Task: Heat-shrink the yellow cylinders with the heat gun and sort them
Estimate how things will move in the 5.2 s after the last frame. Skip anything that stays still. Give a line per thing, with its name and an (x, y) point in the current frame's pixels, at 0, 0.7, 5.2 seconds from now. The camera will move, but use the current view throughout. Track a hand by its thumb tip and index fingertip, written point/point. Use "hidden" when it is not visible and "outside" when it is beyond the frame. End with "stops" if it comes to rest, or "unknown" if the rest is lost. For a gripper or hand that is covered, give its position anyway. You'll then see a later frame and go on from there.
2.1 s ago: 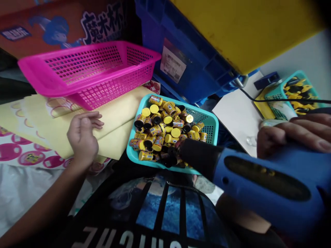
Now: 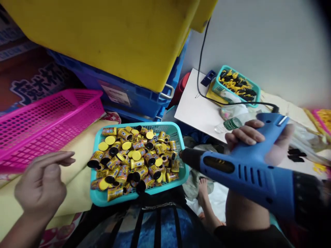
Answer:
blue heat gun: (251, 172) (273, 193) (200, 112)
gray-green woven sack: (197, 178) (197, 178) (221, 154)
left hand: (56, 161)/(76, 160) (248, 158)/(244, 147) (193, 141)/(190, 139)
right hand: (307, 130)/(263, 128) outside/(303, 139) (192, 120)/(181, 122)

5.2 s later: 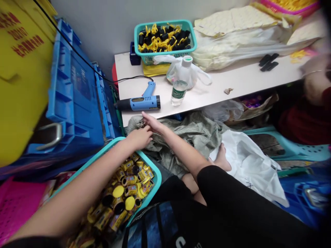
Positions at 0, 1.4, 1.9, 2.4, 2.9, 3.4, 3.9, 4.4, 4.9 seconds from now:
gray-green woven sack: (178, 138) (178, 141) (178, 144) (177, 147) stops
small yellow labeled cylinder: hidden hidden hidden hidden hidden (84, 218) (103, 205) hidden hidden
small yellow labeled cylinder: hidden hidden hidden hidden hidden (113, 186) (97, 226) hidden hidden
left hand: (152, 140)/(152, 137) (152, 142)/(151, 141) (137, 152)/(140, 146) (66, 234)/(82, 207) (111, 202)/(117, 186) (72, 215)/(96, 196) (104, 203)/(117, 179) (65, 230)/(86, 207) (118, 193)/(127, 181)
right hand: (142, 117)/(139, 124) (168, 153)/(170, 155) unknown

